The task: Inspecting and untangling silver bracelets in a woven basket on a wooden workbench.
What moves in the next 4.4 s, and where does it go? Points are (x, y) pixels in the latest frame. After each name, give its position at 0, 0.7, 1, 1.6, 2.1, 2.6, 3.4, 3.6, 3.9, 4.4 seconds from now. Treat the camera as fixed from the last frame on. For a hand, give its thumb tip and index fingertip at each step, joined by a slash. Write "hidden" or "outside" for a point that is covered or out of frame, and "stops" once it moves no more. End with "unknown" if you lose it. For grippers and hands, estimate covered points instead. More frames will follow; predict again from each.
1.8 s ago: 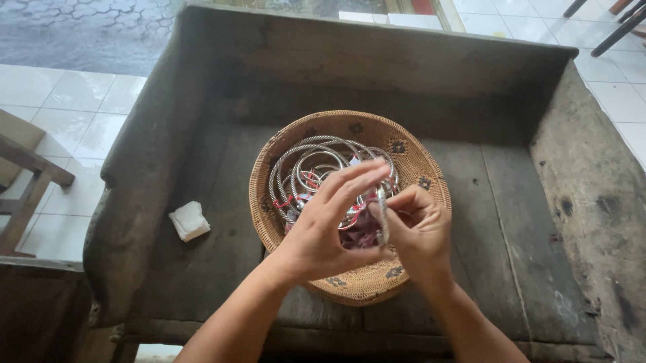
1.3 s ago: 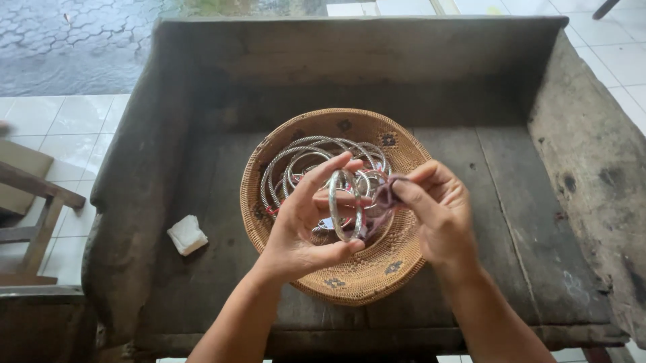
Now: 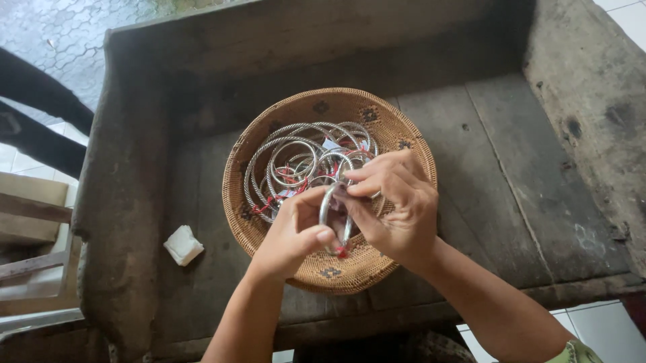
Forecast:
smooth silver bangle with red thread: (336, 218) (342, 203) (336, 212) (341, 223) (340, 244) (334, 217) (335, 220) (333, 211) (328, 225) (336, 201)
small purple polishing cloth: (341, 202) (348, 203) (345, 209) (344, 213) (343, 229) (341, 211) (345, 223) (344, 215) (337, 211) (344, 206)
left hand: (336, 233)/(355, 207) (366, 249)/(328, 156) (364, 250)/(331, 176) (343, 257)/(341, 186) (321, 232)/(357, 229) (350, 262)/(342, 183) (355, 264)/(334, 180) (347, 251)/(343, 185) (316, 216)/(345, 182) (361, 244)/(332, 163)
right hand: (339, 192)/(351, 192) (346, 183)/(360, 188) (341, 192)/(355, 193) (338, 196)/(351, 197) (340, 214)/(347, 213) (339, 195)/(346, 193) (335, 208)/(336, 203) (340, 197)/(349, 197) (338, 204)/(348, 208) (339, 193)/(358, 193)

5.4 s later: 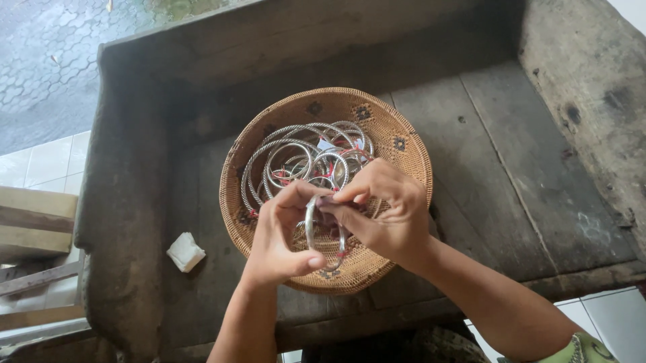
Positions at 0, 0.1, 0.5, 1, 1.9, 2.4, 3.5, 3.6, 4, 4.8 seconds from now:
smooth silver bangle with red thread: (325, 233) (326, 232) (327, 233) (327, 231) (336, 235) (326, 229) (321, 246) (320, 248) (336, 201) (327, 219)
small purple polishing cloth: (329, 209) (329, 212) (334, 212) (336, 221) (324, 241) (335, 222) (334, 233) (335, 234) (348, 197) (339, 206)
left hand: (326, 270)/(329, 198) (323, 268)/(335, 205) (346, 284)/(327, 197) (355, 251)/(323, 193) (334, 235)/(338, 218) (350, 262)/(318, 188) (302, 227)/(352, 216) (303, 227)/(354, 217) (313, 224)/(327, 158) (344, 267)/(321, 173)
right hand: (327, 202)/(334, 201) (327, 205)/(334, 204) (327, 202)/(336, 200) (325, 210)/(326, 205) (324, 228)/(335, 230) (325, 206)/(335, 205) (330, 220)/(330, 219) (331, 225)/(330, 224) (346, 179)/(362, 184) (336, 195)/(345, 196)

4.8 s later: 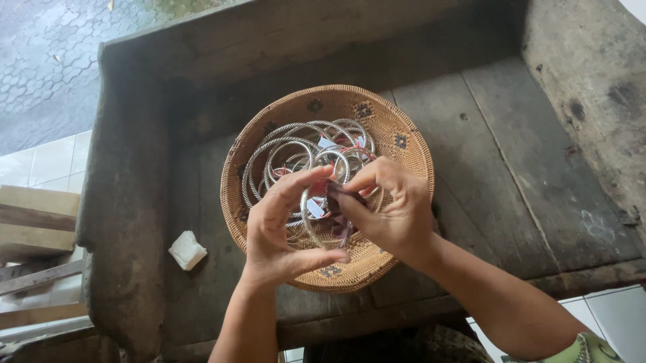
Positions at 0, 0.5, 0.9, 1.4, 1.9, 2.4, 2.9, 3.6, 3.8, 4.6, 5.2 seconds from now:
smooth silver bangle with red thread: (326, 217) (332, 225) (327, 217) (326, 210) (336, 204) (328, 206) (324, 230) (341, 202) (339, 199) (317, 195) (332, 196)
small purple polishing cloth: (339, 204) (341, 210) (337, 208) (342, 201) (348, 188) (336, 205) (327, 238) (352, 177) (344, 188) (329, 216) (339, 198)
left hand: (343, 265)/(320, 170) (348, 277)/(331, 177) (360, 258)/(323, 171) (353, 253)/(330, 164) (354, 245)/(330, 163) (305, 196)/(353, 179) (318, 220)/(359, 193) (347, 221)/(335, 157) (343, 217)/(329, 156) (324, 212)/(304, 150) (341, 218)/(324, 159)
right hand: (335, 193)/(345, 193) (335, 194)/(343, 197) (336, 192)/(342, 190) (339, 187)/(349, 189) (344, 178)/(353, 180) (333, 198)/(343, 199) (334, 219)/(343, 218) (355, 172)/(360, 169) (342, 185)/(343, 178) (323, 209)/(325, 199) (334, 195)/(334, 184)

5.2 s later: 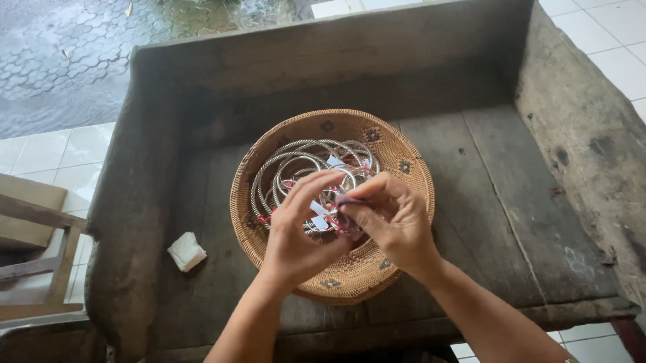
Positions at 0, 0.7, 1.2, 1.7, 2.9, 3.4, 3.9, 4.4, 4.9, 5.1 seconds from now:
smooth silver bangle with red thread: (341, 210) (361, 215) (359, 206) (354, 215) (348, 215) (350, 213) (351, 209) (356, 212) (344, 211) (350, 201)
small purple polishing cloth: (347, 213) (361, 204) (361, 206) (352, 207) (364, 222) (363, 223) (365, 219) (357, 200) (358, 226) (364, 217)
left hand: (347, 232)/(338, 174) (354, 228)/(341, 166) (335, 216)/(353, 222) (345, 224)/(355, 236) (331, 217)/(346, 232) (340, 221)/(352, 235) (344, 229)/(354, 243) (357, 240)/(359, 248) (331, 218)/(343, 233) (333, 215)/(353, 222)
right hand: (343, 210)/(343, 199) (360, 198)/(362, 187) (369, 189)/(360, 174) (349, 214)/(332, 195) (358, 192)/(343, 180) (348, 202)/(335, 187) (357, 189)/(343, 178) (339, 201)/(326, 203) (354, 191)/(342, 183) (360, 177)/(352, 170)

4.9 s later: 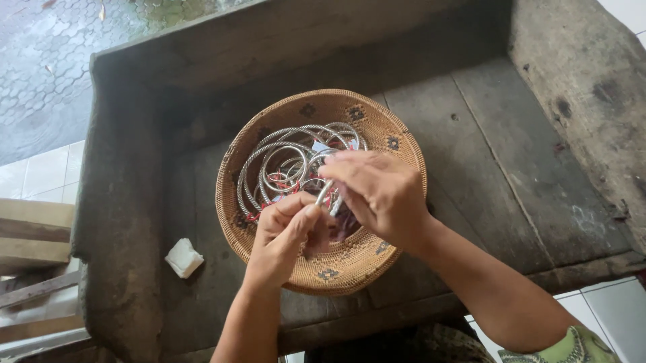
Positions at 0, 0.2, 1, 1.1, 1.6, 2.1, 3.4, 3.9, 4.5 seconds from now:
smooth silver bangle with red thread: (328, 200) (334, 189) (332, 205) (331, 202) (341, 197) (333, 200) (331, 195) (343, 194) (338, 192)
small purple polishing cloth: (344, 215) (351, 203) (338, 213) (344, 220) (339, 181) (345, 209) (347, 210) (339, 183) (353, 199)
left hand: (315, 210)/(332, 222) (316, 206)/(339, 210) (322, 207)/(336, 224) (324, 211)/(338, 225) (345, 230)/(345, 236) (330, 212)/(344, 225) (318, 207)/(334, 223) (343, 225)/(352, 231) (323, 212)/(346, 219)
right hand: (335, 179)/(322, 171) (341, 161)/(333, 155) (328, 200)/(309, 186) (334, 191)/(314, 177) (321, 190)/(310, 192) (335, 180)/(322, 169) (336, 174)/(324, 165) (322, 186)/(313, 197) (339, 163)/(335, 164)

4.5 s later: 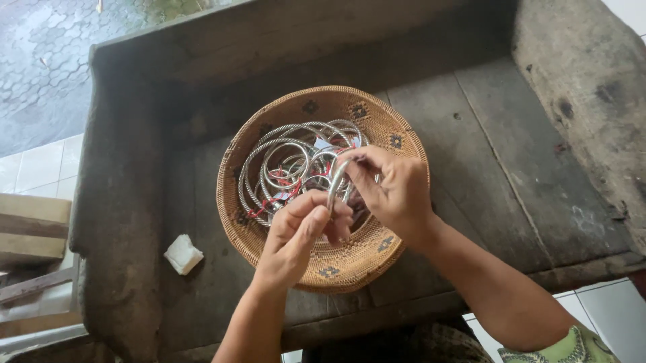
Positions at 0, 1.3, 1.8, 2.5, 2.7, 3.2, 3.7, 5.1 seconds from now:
smooth silver bangle with red thread: (340, 190) (331, 187) (334, 206) (343, 193) (348, 196) (345, 194) (339, 184) (333, 205)
small purple polishing cloth: (355, 197) (351, 201) (340, 219) (348, 173) (341, 176) (343, 180) (356, 190) (339, 215)
left hand: (325, 210)/(348, 217) (302, 187)/(323, 201) (318, 197)/(333, 217) (344, 225)/(349, 234) (347, 229)/(352, 234) (351, 225)/(348, 237) (321, 205)/(346, 216) (320, 198)/(335, 215)
right hand: (342, 161)/(338, 162) (345, 167)/(333, 160) (324, 196)/(319, 176) (339, 172)/(322, 167) (328, 179)/(314, 177) (338, 175)/(325, 170) (343, 163)/(336, 163) (332, 189)/(319, 174)

